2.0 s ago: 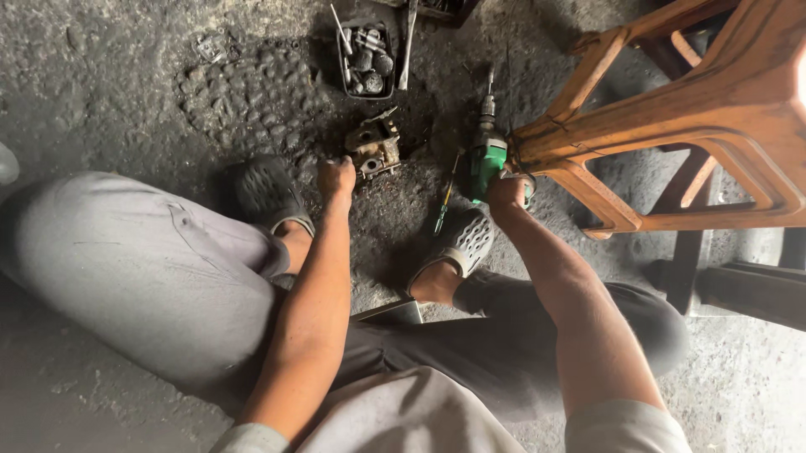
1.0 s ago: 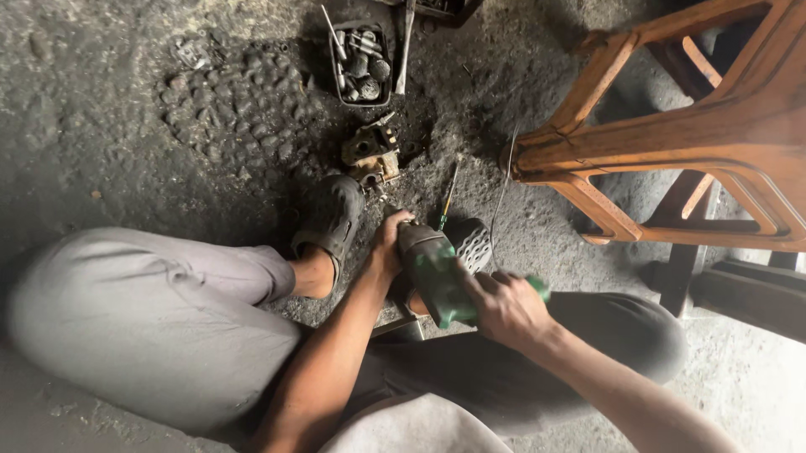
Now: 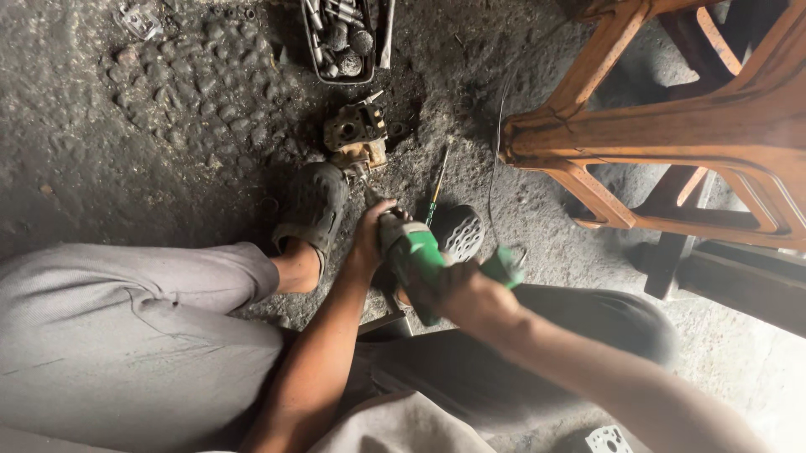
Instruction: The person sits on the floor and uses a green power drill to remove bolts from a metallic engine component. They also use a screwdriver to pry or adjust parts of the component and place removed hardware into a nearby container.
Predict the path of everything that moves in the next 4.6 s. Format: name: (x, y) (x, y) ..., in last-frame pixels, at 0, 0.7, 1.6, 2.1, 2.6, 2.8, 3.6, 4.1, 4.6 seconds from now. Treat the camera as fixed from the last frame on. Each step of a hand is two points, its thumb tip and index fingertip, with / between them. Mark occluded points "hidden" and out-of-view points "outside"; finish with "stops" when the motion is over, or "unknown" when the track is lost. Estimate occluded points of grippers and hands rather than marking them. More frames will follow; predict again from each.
green power drill: (416, 262) (446, 216) (369, 269) (408, 276) (416, 260) (437, 237) (396, 256) (371, 266) (388, 258)
left hand: (390, 201)/(399, 210) (396, 175)/(404, 177) (374, 209)/(375, 212) (395, 208)/(393, 209) (391, 195)/(393, 203) (385, 183)/(402, 191) (381, 189)/(380, 193) (380, 193)/(373, 198) (388, 187)/(384, 193)
right hand: (454, 288)/(425, 268) (501, 232)/(467, 190) (380, 304)/(372, 268) (446, 304)/(426, 266) (446, 288)/(425, 263) (492, 263)/(483, 248) (437, 289)/(408, 245) (382, 304)/(370, 269) (412, 292)/(392, 257)

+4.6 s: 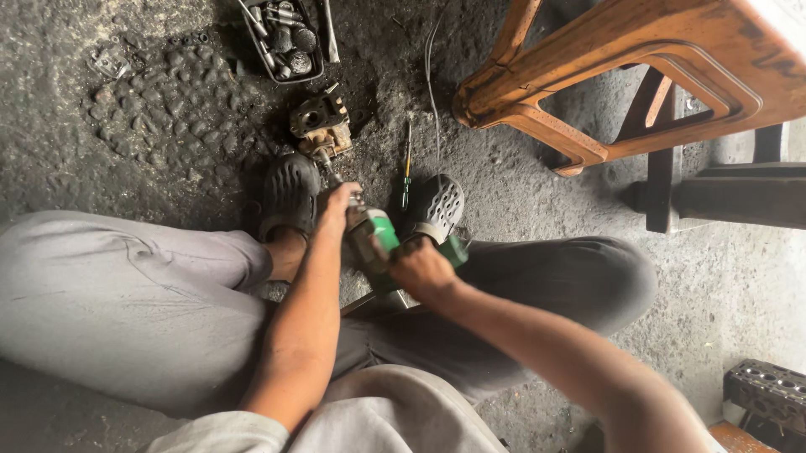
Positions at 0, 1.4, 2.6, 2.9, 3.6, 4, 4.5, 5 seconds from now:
green power drill: (375, 243) (399, 233) (403, 222) (375, 252) (379, 227) (347, 168) (386, 160) (379, 162)
long grinding bit: (327, 164) (331, 172) (327, 162) (329, 167) (332, 113) (229, 98) (214, 77) (219, 62)
left hand: (364, 177)/(363, 185) (367, 175)/(371, 178) (362, 173)/(366, 180) (360, 190)/(357, 194) (364, 149)/(364, 159) (288, 114)/(290, 115) (293, 108)/(293, 104) (308, 95)/(296, 92)
right hand: (402, 269)/(375, 238) (450, 255)/(401, 210) (448, 237)/(404, 195) (399, 278)/(372, 246) (400, 266)/(368, 226) (370, 187)/(329, 184) (434, 179)/(379, 174) (422, 187)/(374, 179)

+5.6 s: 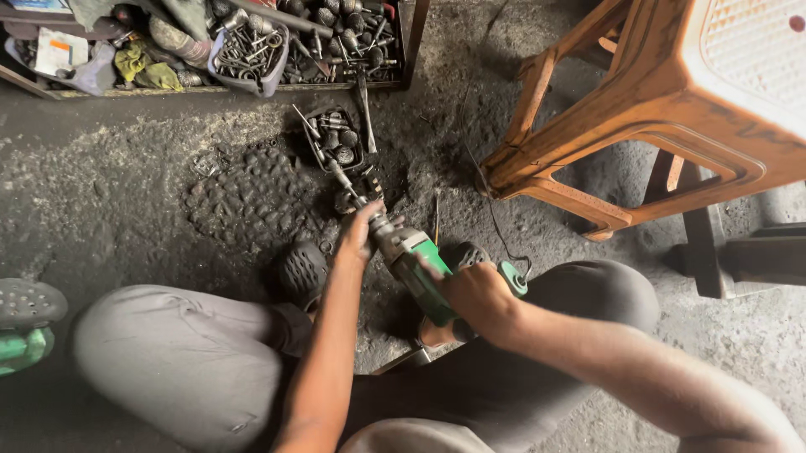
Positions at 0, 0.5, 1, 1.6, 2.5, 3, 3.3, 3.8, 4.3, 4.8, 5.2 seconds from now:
green power drill: (421, 268) (434, 293) (442, 299) (447, 297) (454, 301) (459, 303) (457, 306) (456, 314) (453, 329) (454, 326) (446, 310)
metal engine cylinder head: (359, 193) (359, 193) (359, 193) (361, 202) (376, 247) (376, 247) (378, 241) stops
long grinding bit: (340, 177) (391, 198) (356, 151) (350, 123) stops
left hand: (379, 200)/(382, 205) (407, 219)/(411, 228) (366, 163)/(370, 182) (355, 218)/(353, 232) (379, 275)/(377, 285) (387, 293)/(379, 302) (374, 267)/(368, 270) (329, 176)/(324, 176) (323, 156)/(312, 135) (327, 138)/(323, 137) (340, 163)/(341, 165)
right hand: (463, 296)/(433, 266) (482, 341)/(476, 324) (485, 361)/(476, 328) (492, 360)/(482, 335) (493, 350)/(489, 339) (491, 349)/(490, 338) (491, 356)/(486, 336) (482, 360)/(482, 344) (474, 368)/(488, 355) (474, 368)/(487, 356) (470, 366)/(474, 346)

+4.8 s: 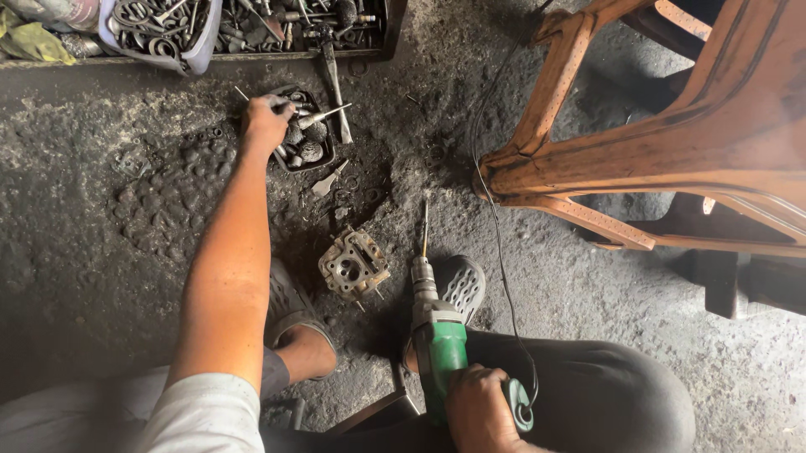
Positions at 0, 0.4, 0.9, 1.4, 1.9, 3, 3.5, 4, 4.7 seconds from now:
green power drill: (442, 349) (434, 335) (422, 330) (425, 328) (421, 315) (415, 332) (416, 317) stops
short grinding bit: (291, 108) (301, 133) (387, 224) (386, 210) (396, 238) (361, 214) (377, 231) (385, 237) (380, 237)
left hand: (291, 110)/(287, 107) (308, 151)/(309, 153) (395, 217)/(401, 221) (394, 212)/(399, 215) (396, 218)/(398, 219) (359, 227)/(360, 225) (380, 224)/(361, 194) (383, 224)/(382, 202) (379, 227)/(386, 217)
right hand: (462, 398)/(476, 384) (458, 403)/(463, 377) (463, 399)/(455, 367) (475, 401)/(461, 363) (475, 404)/(463, 370) stops

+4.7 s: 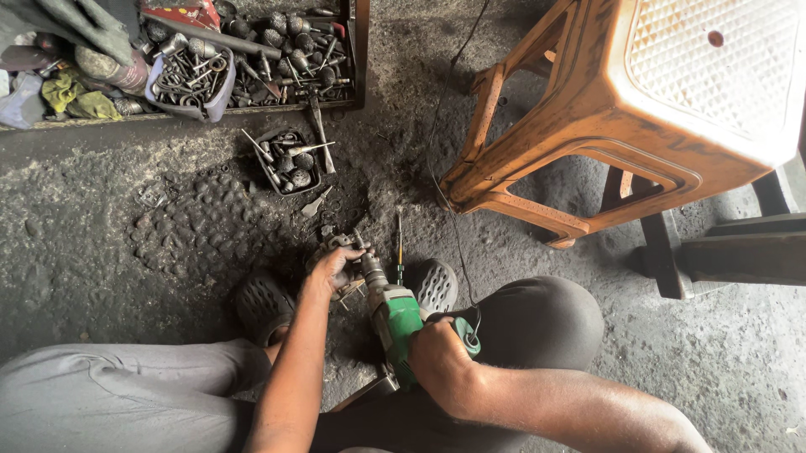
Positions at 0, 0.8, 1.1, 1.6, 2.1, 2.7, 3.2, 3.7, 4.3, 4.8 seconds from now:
green power drill: (399, 322) (407, 320) (411, 326) (410, 337) (428, 292) (410, 326) (374, 330) (366, 338) (355, 358) (365, 329)
metal engine cylinder head: (332, 263) (332, 263) (332, 263) (341, 265) (340, 264) (314, 254) (317, 257) (319, 254) (322, 273) (320, 270)
short grinding bit: (359, 238) (378, 238) (385, 250) (381, 276) (377, 279) (354, 281) (316, 272) hidden hidden hidden
left hand: (363, 251)/(369, 244) (391, 246)/(396, 254) (416, 266)/(417, 272) (339, 247)/(330, 266) (325, 250)/(331, 282) (304, 233)/(300, 261) (306, 238)/(300, 259) (309, 229)/(301, 255) (308, 251)/(308, 266) (302, 249)/(308, 248)
right hand: (451, 380)/(440, 358) (451, 380)/(437, 357) (448, 377)/(428, 353) (457, 361)/(452, 350) (468, 312)/(426, 271) (435, 361)/(415, 296) (417, 368)/(387, 312) (393, 369)/(358, 329) (395, 407)/(363, 340) (397, 365)/(378, 305)

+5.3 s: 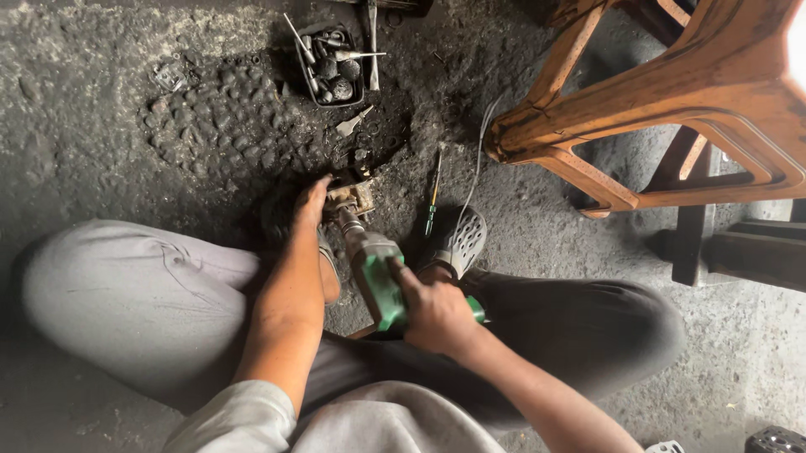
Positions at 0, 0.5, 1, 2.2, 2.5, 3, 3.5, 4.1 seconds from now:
green power drill: (382, 279) (396, 292) (395, 296) (404, 278) (384, 285) (388, 295) (389, 289) (434, 226)
metal engine cylinder head: (348, 198) (354, 199) (347, 199) (354, 197) (351, 196) (361, 199) (364, 196) (353, 195)
left hand: (329, 172)/(327, 179) (333, 174)/(325, 197) (383, 230)/(379, 227) (336, 171)/(330, 189) (331, 169)/(328, 183) (336, 170)/(336, 188) (345, 168)/(333, 188) (334, 166)/(333, 181)
right hand: (413, 322)/(402, 258) (433, 331)/(408, 268) (428, 335)/(398, 281) (445, 311)/(423, 260) (412, 325)/(393, 277) (405, 349)/(408, 275) (411, 338)/(407, 268) (463, 267)/(453, 237)

